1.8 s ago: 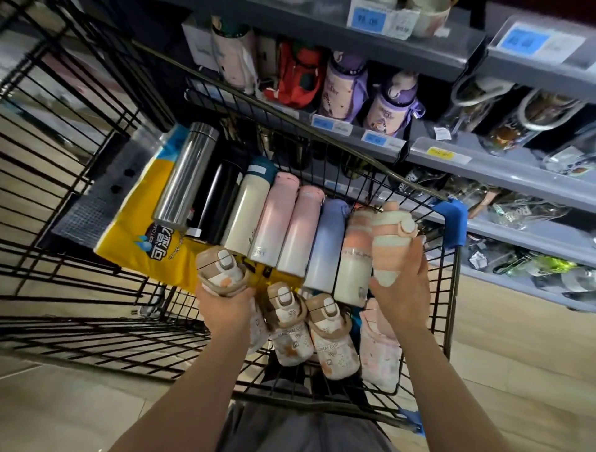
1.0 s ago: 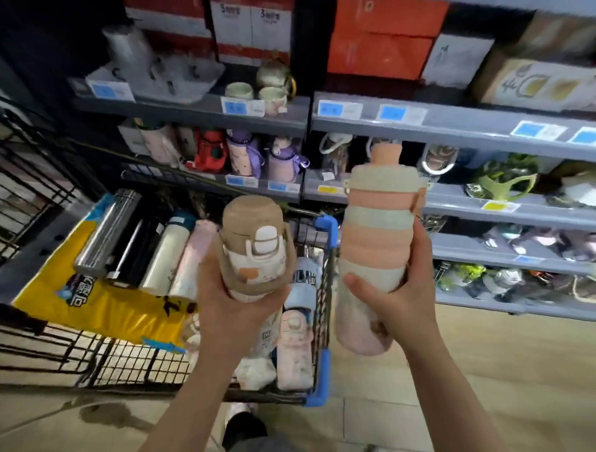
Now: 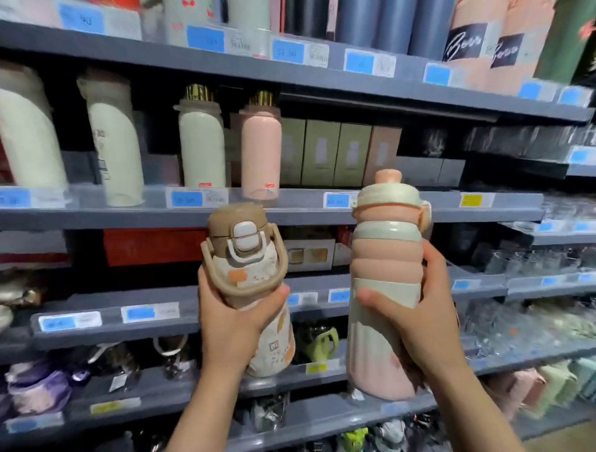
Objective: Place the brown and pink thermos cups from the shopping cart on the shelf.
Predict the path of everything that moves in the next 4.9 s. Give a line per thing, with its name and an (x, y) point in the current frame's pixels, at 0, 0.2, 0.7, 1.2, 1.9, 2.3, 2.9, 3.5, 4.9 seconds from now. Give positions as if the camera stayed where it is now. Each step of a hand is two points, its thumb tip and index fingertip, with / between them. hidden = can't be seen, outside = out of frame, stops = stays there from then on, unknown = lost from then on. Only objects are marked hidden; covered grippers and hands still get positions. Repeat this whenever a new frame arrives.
pink and cream ribbed thermos: (386, 287) (373, 241) (366, 159) (370, 155) (324, 153) (312, 155) (307, 154) (321, 150) (321, 150)
tall brown-lidded patterned thermos: (253, 289) (272, 238) (270, 193) (272, 199) (275, 202) (274, 202) (278, 201) (381, 198) (383, 155)
left hand: (295, 293)/(237, 250) (301, 243)/(258, 205) (302, 208)/(256, 155) (302, 209)/(252, 167) (296, 210)/(264, 170) (296, 208)/(258, 172) (303, 207)/(259, 167) (397, 212)/(383, 169) (342, 177)/(324, 135)
right hand: (363, 298)/(403, 232) (348, 241)/(392, 190) (343, 148)/(385, 148) (355, 134)/(391, 160) (309, 154)/(339, 128) (296, 156)/(325, 133) (290, 152)/(321, 136) (361, 231)/(388, 174) (370, 173)/(389, 139)

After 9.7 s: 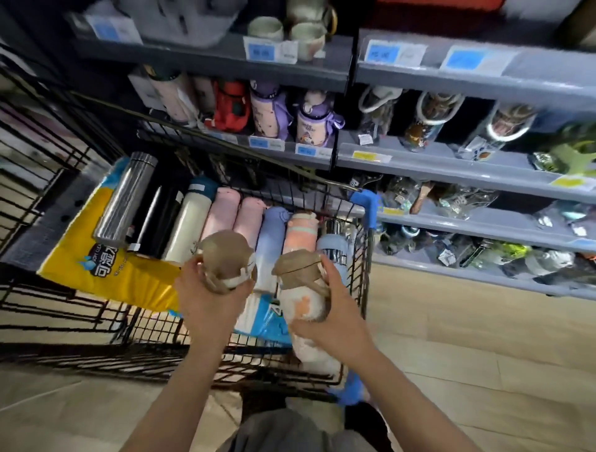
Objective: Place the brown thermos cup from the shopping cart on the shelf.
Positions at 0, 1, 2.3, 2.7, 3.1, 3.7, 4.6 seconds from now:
short brown-lidded leaf-pattern thermos: (226, 270) outside outside outside outside hidden outside
short brown-lidded orange-flower thermos: (307, 308) outside outside outside stops
left hand: (258, 281)/(207, 255) outside outside outside outside outside outside
right hand: (290, 327)/(318, 255) outside outside unknown

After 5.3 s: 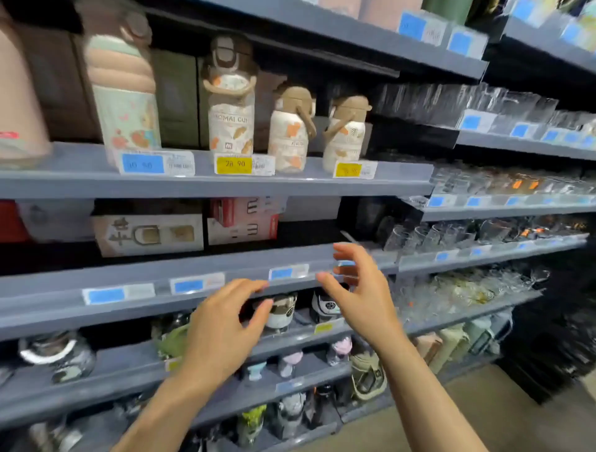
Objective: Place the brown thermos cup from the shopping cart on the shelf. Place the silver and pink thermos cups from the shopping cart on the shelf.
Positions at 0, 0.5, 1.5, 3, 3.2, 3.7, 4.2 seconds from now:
left hand: (270, 298)/(270, 285) outside unknown
right hand: (317, 274)/(328, 246) outside unknown

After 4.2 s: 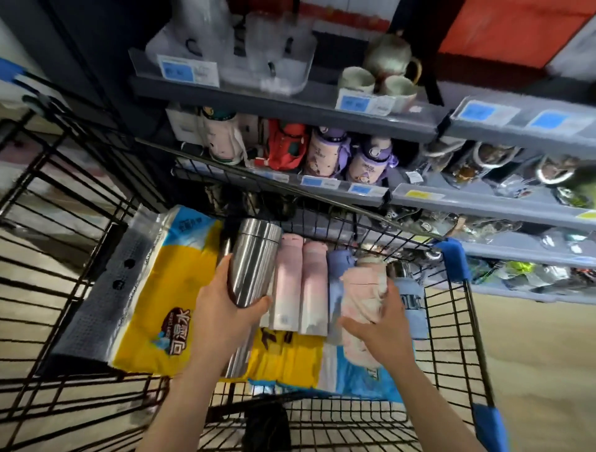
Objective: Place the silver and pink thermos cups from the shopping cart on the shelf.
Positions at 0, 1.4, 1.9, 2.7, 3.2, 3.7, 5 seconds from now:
short pink thermos with handle: (364, 312) outside outside outside outside outside hidden
silver steel thermos: (248, 294) outside outside outside outside outside outside
left hand: (270, 298)/(244, 256) outside outside outside outside outside outside
right hand: (337, 321)/(376, 279) outside outside outside outside outside outside

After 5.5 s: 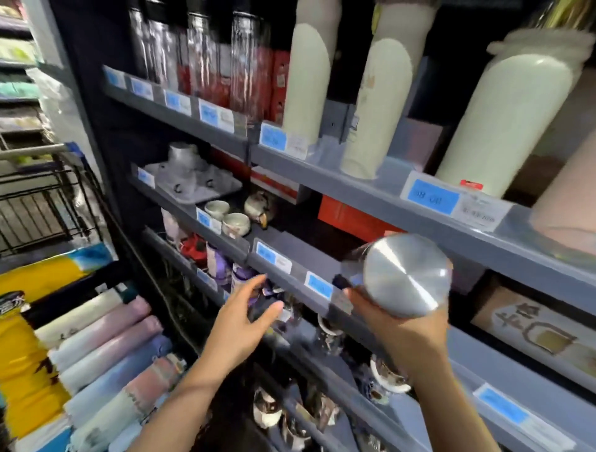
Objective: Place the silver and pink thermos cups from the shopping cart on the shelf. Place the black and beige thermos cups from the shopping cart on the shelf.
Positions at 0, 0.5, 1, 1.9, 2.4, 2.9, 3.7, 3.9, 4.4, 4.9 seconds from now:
silver steel thermos: (396, 278) (327, 250) (288, 214) (294, 214) (302, 217) (297, 217) (297, 217) (297, 217) hidden hidden
black thermos: (74, 294) (74, 294) (74, 294) (74, 294) (74, 294) (74, 294) (74, 294) (74, 294) (96, 298) (72, 302)
left hand: (287, 301)/(270, 275) (289, 265)/(267, 242) (270, 265)/(255, 234) (271, 265)/(253, 236) (270, 263)/(254, 239) (246, 278)/(247, 269) (84, 440)/(86, 436) outside (75, 293)/(73, 278) (54, 290)/(57, 282)
right hand: (332, 304)/(387, 246) (309, 268)/(327, 227) (273, 229)/(292, 210) (282, 205)/(300, 224) (276, 231)/(306, 236) (273, 244)/(323, 233) (147, 415)/(152, 418) (67, 399)/(74, 398) (63, 356)/(80, 359) (78, 313)/(96, 321)

